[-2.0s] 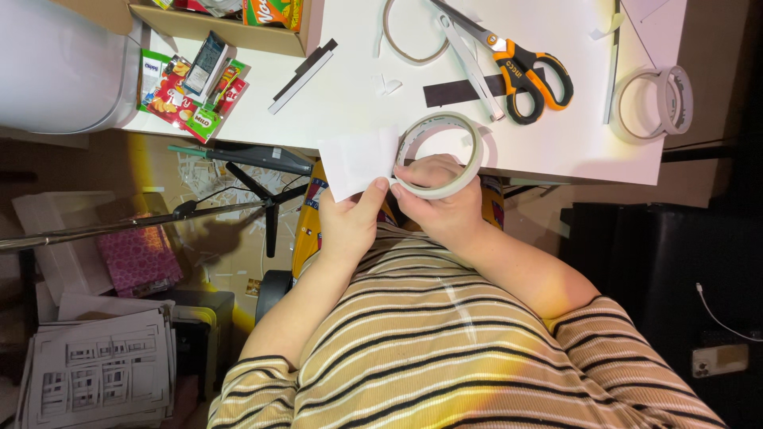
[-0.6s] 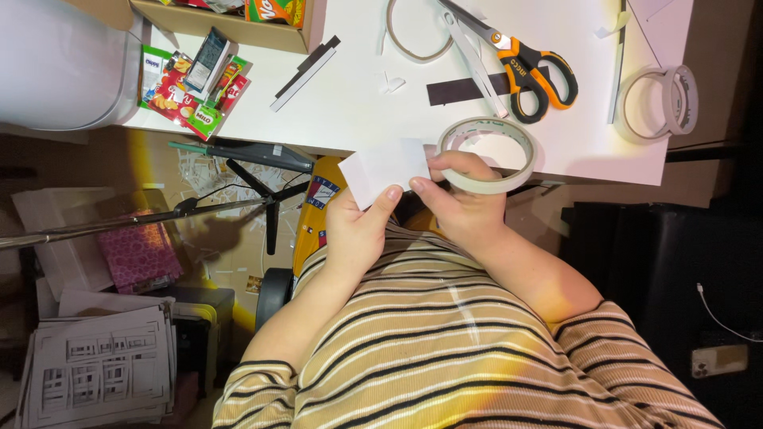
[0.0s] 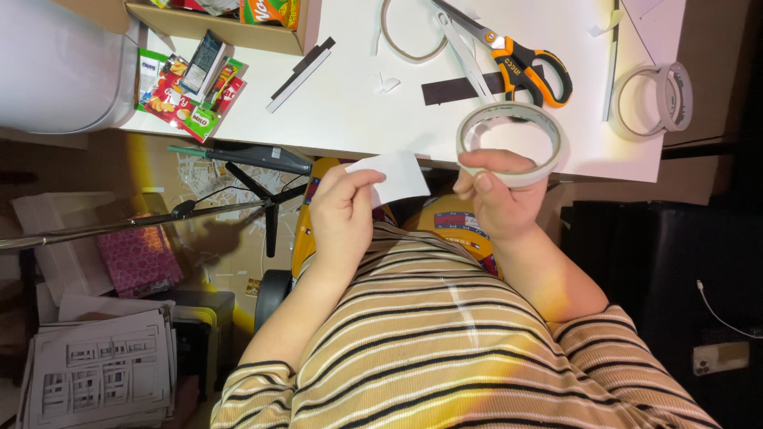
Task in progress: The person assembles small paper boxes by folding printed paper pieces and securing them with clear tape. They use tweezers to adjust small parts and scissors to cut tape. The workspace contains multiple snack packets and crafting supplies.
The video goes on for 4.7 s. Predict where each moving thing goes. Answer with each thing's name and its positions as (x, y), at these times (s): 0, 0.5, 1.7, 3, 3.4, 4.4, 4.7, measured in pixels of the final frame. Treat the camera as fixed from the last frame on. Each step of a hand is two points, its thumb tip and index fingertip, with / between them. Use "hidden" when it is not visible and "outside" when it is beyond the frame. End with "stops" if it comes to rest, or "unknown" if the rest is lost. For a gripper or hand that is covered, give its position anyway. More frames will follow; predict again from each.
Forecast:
small paper packet, yellow print with white back: (393, 178) (398, 172) (406, 194) (402, 206) (402, 206) (398, 203) (398, 209)
wider white tape roll: (511, 144) (455, 153) (461, 138) (470, 141) (470, 140) (461, 142) (451, 157)
left hand: (362, 182)/(380, 178) (402, 195)/(404, 186) (398, 192)/(394, 174) (387, 200)/(375, 204) (386, 201)/(374, 205) (396, 211)/(398, 181) (394, 188)/(400, 176)
right hand: (478, 172)/(462, 161) (419, 199)/(423, 179) (419, 181)/(430, 165) (423, 172)/(429, 158) (422, 171)/(428, 158) (419, 178)/(421, 165) (412, 187)/(410, 171)

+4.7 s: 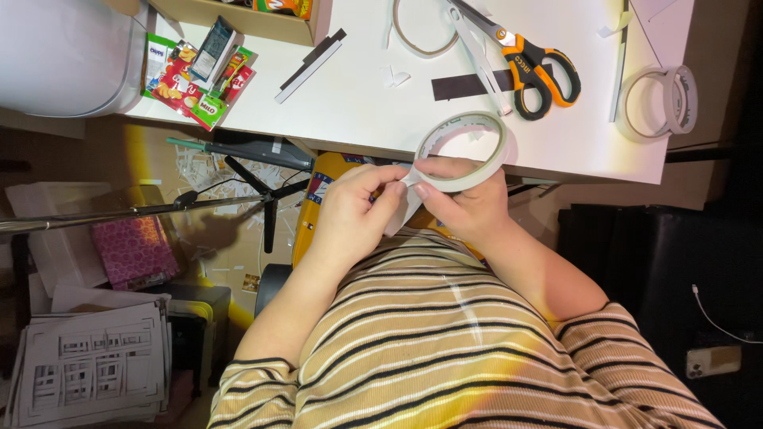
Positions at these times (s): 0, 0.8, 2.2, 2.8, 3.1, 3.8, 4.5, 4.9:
small paper packet, yellow print with white back: (404, 205) (395, 219) (409, 191) (379, 191) (379, 195) (369, 170) (376, 173) (380, 175)
wider white tape roll: (460, 153) (460, 164) (483, 97) stops
thin white tape roll: (428, 20) (428, 20) (428, 20) (428, 20) (421, 19) (396, 98) (425, 145) (428, 124)
left hand: (401, 183)/(407, 171) (397, 183)/(405, 180) (374, 181)/(379, 157) (358, 184)/(357, 160) (366, 181)/(366, 170) (357, 170)/(366, 155) (402, 186)/(395, 169) (399, 190)/(398, 186)
right hand: (419, 182)/(418, 166) (407, 194)/(408, 186) (433, 154)/(426, 171) (401, 114)/(404, 104) (443, 70)/(436, 59) (404, 148)/(393, 142) (402, 179)/(403, 161) (406, 173)/(415, 161)

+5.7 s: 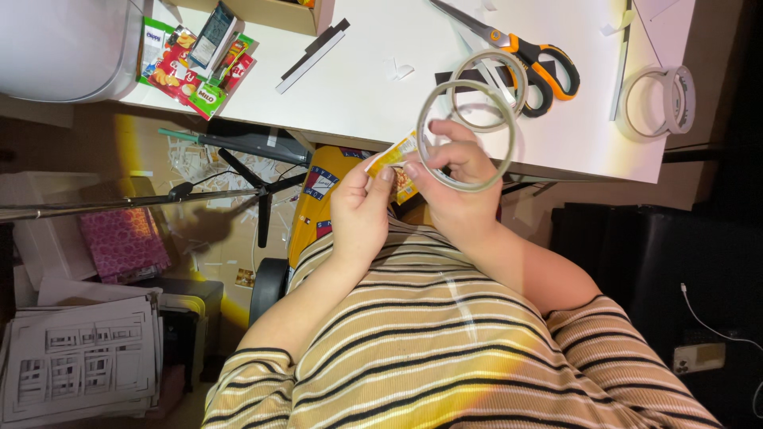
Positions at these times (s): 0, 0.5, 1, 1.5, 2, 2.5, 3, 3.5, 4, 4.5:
small paper packet, yellow print with white back: (397, 168) (403, 182) (400, 183) (398, 180) (400, 178) (407, 181) (412, 188) (414, 189) (414, 181) (423, 200)
thin white tape roll: (466, 136) (451, 132) (447, 133) (447, 132) (480, 138) (488, 106) (493, 99) (491, 91) (494, 98) (481, 112)
left hand: (384, 168)/(385, 150) (387, 175)/(399, 152) (383, 176)/(396, 152) (376, 175)/(386, 147) (380, 179)/(390, 149) (376, 181)/(391, 152) (376, 177)/(392, 153) (375, 177)/(394, 155) (370, 171)/(378, 141) (404, 190)/(401, 192)
right hand: (410, 164)/(433, 164) (401, 169)/(423, 164) (401, 168)/(422, 165) (396, 169)/(416, 161) (413, 159)/(420, 150) (442, 139)/(446, 127) (440, 130)/(443, 122) (439, 131)/(446, 121) (426, 151)/(448, 130) (425, 170)/(439, 153)

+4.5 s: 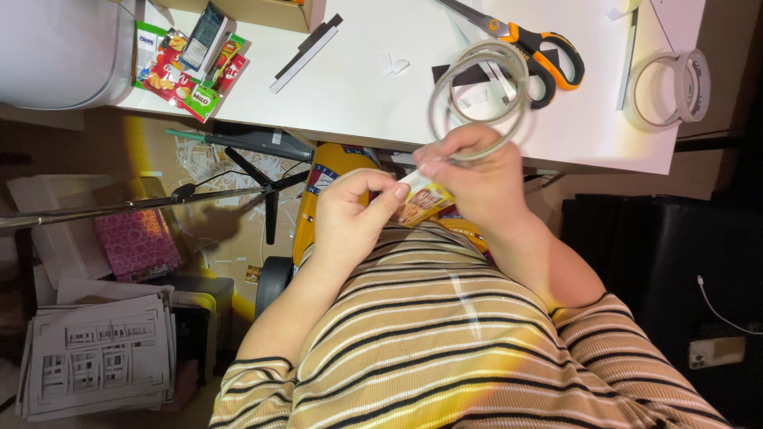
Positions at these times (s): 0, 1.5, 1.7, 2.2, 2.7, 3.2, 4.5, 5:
small paper packet, yellow print with white back: (422, 199) (343, 135) (341, 132) (337, 125) (318, 126) (298, 123) stops
thin white tape roll: (479, 107) (408, 92) (392, 78) (374, 72) stops
orange and black scissors: (519, 38) (519, 38) (519, 38) (520, 40) (547, 40) (420, 204) stops
left hand: (402, 188)/(399, 191) (345, 154)/(350, 156) (345, 150)/(350, 152) (353, 152)/(347, 142) (338, 148)/(333, 134) (320, 145)/(316, 139) (317, 146)/(316, 145) (315, 147)/(317, 148)
right hand: (423, 168)/(438, 151) (400, 139)/(402, 128) (405, 139)/(404, 112) (548, 88)/(541, 51) (553, 89)/(578, 30) (432, 233)/(415, 194) (427, 233)/(412, 196) (426, 232)/(410, 194)

